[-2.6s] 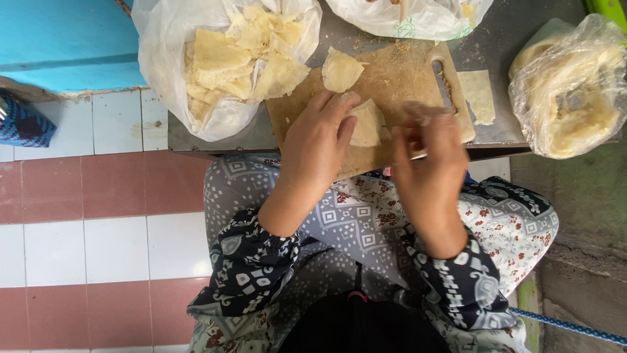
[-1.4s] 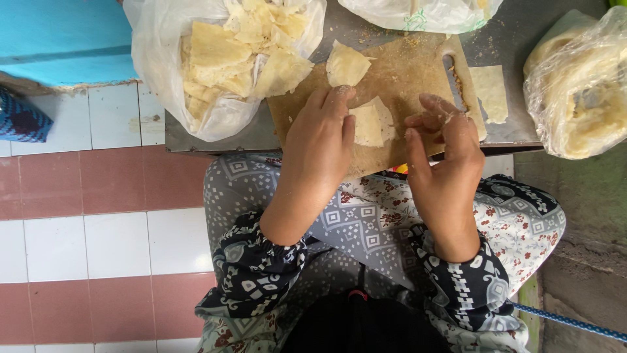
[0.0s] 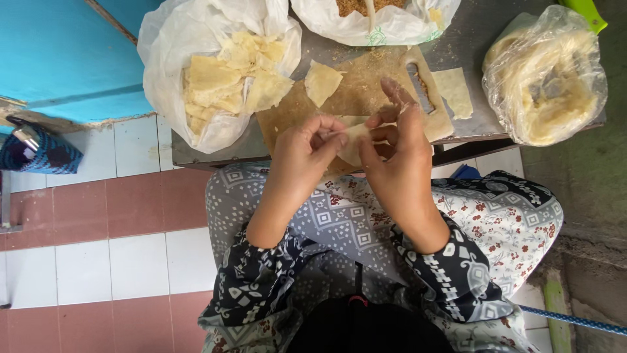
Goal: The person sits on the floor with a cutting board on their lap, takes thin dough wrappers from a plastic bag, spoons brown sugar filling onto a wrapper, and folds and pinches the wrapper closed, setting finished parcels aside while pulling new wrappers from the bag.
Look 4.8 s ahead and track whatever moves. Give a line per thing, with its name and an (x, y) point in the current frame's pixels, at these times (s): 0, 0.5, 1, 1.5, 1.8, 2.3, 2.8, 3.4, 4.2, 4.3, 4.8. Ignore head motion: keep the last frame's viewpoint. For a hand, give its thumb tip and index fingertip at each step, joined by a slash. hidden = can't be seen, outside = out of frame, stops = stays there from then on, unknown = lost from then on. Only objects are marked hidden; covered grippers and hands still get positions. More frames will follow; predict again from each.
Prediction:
thin pale dough wrapper: (355, 143) (359, 135) (350, 128) (333, 128) (337, 130) (334, 137) (338, 138) (343, 134) (331, 140) (336, 139) (343, 134)
cream plastic spoon: (370, 12) (370, 12) (370, 12) (370, 12) (370, 12) (370, 12) (370, 12) (370, 12) (370, 12) (370, 12) outside
left hand: (344, 136)/(343, 130) (345, 123)/(343, 113) (336, 119)/(331, 109) (323, 127)/(311, 121) (322, 131)/(312, 130) (322, 138)/(312, 137) (323, 139)/(314, 138) (330, 136)/(320, 137) (333, 140)/(321, 132) (330, 141)/(321, 133) (326, 138)/(318, 139)
right hand: (361, 140)/(384, 86) (394, 134)/(418, 85) (388, 132)/(399, 95) (540, 120)/(539, 91) (561, 110)/(536, 95) (570, 143)/(533, 110) (542, 122)/(523, 104) (585, 106)/(554, 98) (361, 144)/(336, 113) (371, 142)/(341, 109) (389, 34)/outside

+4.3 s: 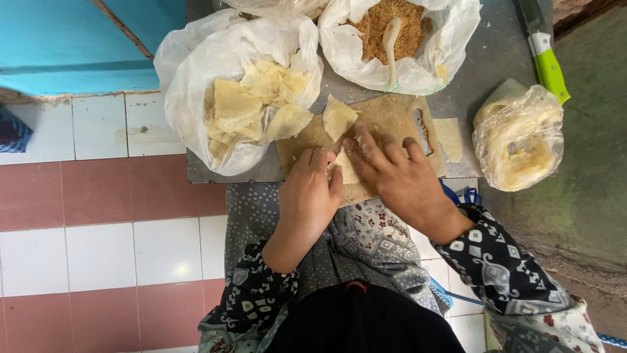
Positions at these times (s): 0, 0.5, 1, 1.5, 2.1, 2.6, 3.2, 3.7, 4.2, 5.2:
cream plastic spoon: (390, 47) (391, 36) (432, 38) (444, 32) (396, 135) (374, 164) (395, 102) (413, 47) stops
left hand: (338, 168)/(330, 160) (334, 164)/(327, 164) (335, 168)/(327, 166) (333, 169)/(326, 168) (331, 171)/(326, 171) (337, 172)/(332, 171) (341, 174)/(337, 171) (343, 174)/(341, 167) (344, 174)/(338, 169) (338, 170)/(335, 161)
right hand: (375, 173)/(352, 142) (402, 83)/(381, 46) (432, 27)/outside (468, 20)/outside (414, 121)/(444, 101) (377, 162)/(403, 148) (463, 43)/(503, 2) (367, 166)/(389, 113) (358, 169)/(361, 129) (349, 174)/(368, 142)

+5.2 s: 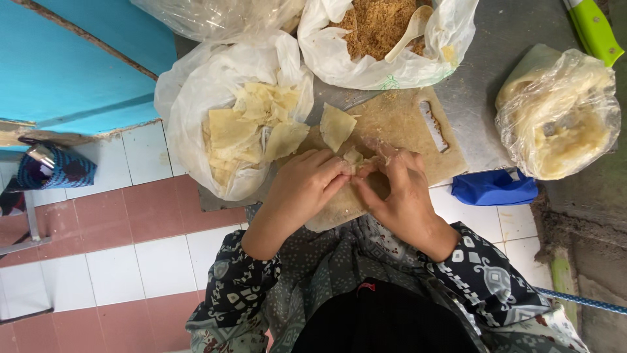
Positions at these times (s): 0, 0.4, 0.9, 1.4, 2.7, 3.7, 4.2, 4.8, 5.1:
thin pale dough wrapper: (354, 162) (353, 169) (350, 163) (348, 162) (347, 150) hidden hidden hidden hidden
thin pale dough wrapper: (286, 140) (286, 140) (286, 140) (286, 140) (286, 140) (286, 140) (304, 138) (347, 155) (381, 152)
left hand: (346, 178)/(341, 170) (345, 181)/(338, 173) (341, 178)/(342, 167) (342, 174)/(335, 167) (312, 139)/(310, 109) (199, 117)/(169, 102) (295, 148)/(286, 130) (341, 155)/(333, 156) (378, 164)/(375, 159)
right hand: (359, 181)/(372, 146) (357, 188)/(360, 157) (357, 177)/(357, 144) (351, 180)/(349, 147) (364, 167)/(359, 131) (306, 47)/outside (306, 139)/(280, 61) (590, 130)/(579, 111) (569, 121)/(564, 99)

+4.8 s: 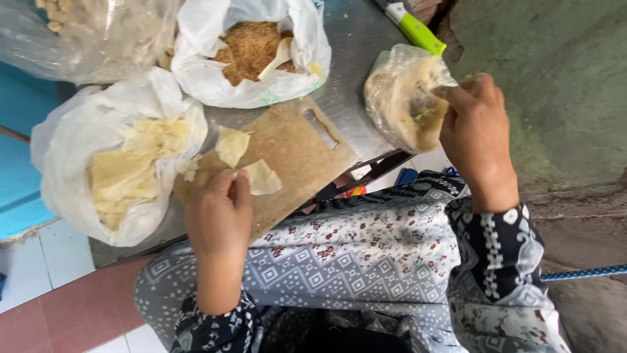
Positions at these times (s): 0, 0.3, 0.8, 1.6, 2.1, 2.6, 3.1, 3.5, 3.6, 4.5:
thin pale dough wrapper: (261, 177) (289, 166) (285, 175) (291, 172) (290, 176) (288, 181) (293, 177) (286, 176) stops
cream plastic spoon: (277, 58) (277, 58) (277, 58) (277, 58) (277, 58) (277, 58) (277, 58) (290, 51) (294, 50) (319, 37)
left hand: (245, 173)/(240, 177) (280, 172)/(278, 169) (269, 178)/(264, 177) (271, 181)/(266, 178) (266, 183)/(262, 183) (266, 187)/(262, 188) (267, 183)/(264, 187) (262, 186)/(257, 186) (263, 186)/(257, 187) (260, 187)/(256, 177)
right hand: (446, 107)/(432, 94) (436, 108)/(425, 92) (432, 125)/(417, 116) (444, 119)/(427, 119) (414, 139)/(388, 138) (314, 177)/(277, 159) (333, 108)/(307, 86) (279, 69)/(247, 39) (285, 42)/(261, 9) (355, 23)/outside

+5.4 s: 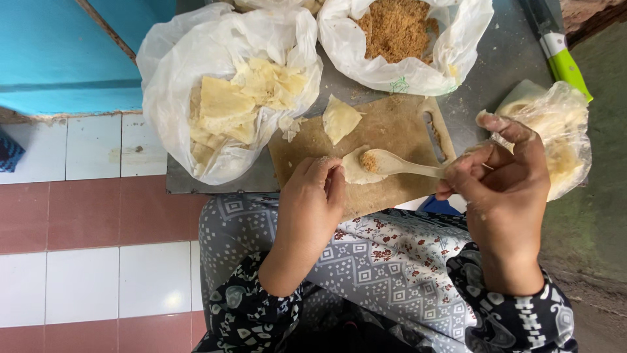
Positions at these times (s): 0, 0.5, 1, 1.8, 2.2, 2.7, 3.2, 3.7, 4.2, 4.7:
thin pale dough wrapper: (362, 166) (365, 165) (366, 166) (360, 164) (361, 161) (361, 159) (364, 157) (359, 159) (367, 153) (364, 153)
cream plastic spoon: (397, 165) (383, 180) (425, 71) (410, 45) stops
left hand: (339, 170)/(336, 165) (343, 169)/(342, 162) (347, 174)/(349, 162) (352, 171)/(347, 165) (354, 172)/(349, 166) (349, 184)/(348, 170) (355, 161)/(346, 155) (349, 169)/(344, 154) (343, 170)/(350, 153) (354, 168)/(346, 161)
right hand: (455, 165)/(485, 121) (411, 220)/(439, 187) (480, 107)/(552, 69) (368, 166)/(395, 100) (373, 171)/(384, 115) (367, 175)/(392, 124) (363, 168)/(399, 108) (362, 172)/(392, 116) (364, 171)/(385, 118) (366, 167)/(390, 113)

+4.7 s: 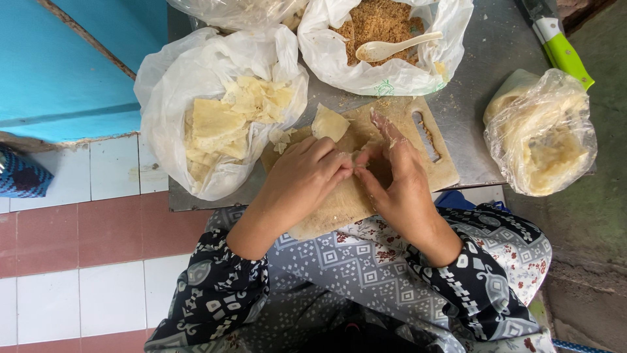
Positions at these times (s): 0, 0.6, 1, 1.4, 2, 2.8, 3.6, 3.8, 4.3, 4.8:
thin pale dough wrapper: (357, 158) (360, 164) (359, 171) (359, 161) (350, 158) hidden hidden hidden hidden hidden
thin pale dough wrapper: (329, 124) (329, 124) (329, 124) (329, 124) (329, 124) (329, 124) (342, 191) (338, 196) (322, 184) (301, 191)
left hand: (348, 174)/(340, 167) (341, 180)/(344, 168) (337, 184)/(344, 160) (342, 174)/(354, 144) (211, 113)/(118, 80) (126, 99)/(77, 90) (335, 213)/(332, 188) (336, 220)/(338, 194) (319, 207)/(323, 188) (285, 197)/(296, 194)
right hand: (360, 171)/(378, 117) (355, 181)/(368, 128) (356, 185)/(368, 138) (356, 175)/(369, 129) (360, 167)/(367, 123) (309, 107)/(280, 39) (356, 198)/(380, 130) (353, 219)/(378, 141) (336, 207)/(357, 139) (412, 136)/(437, 83)

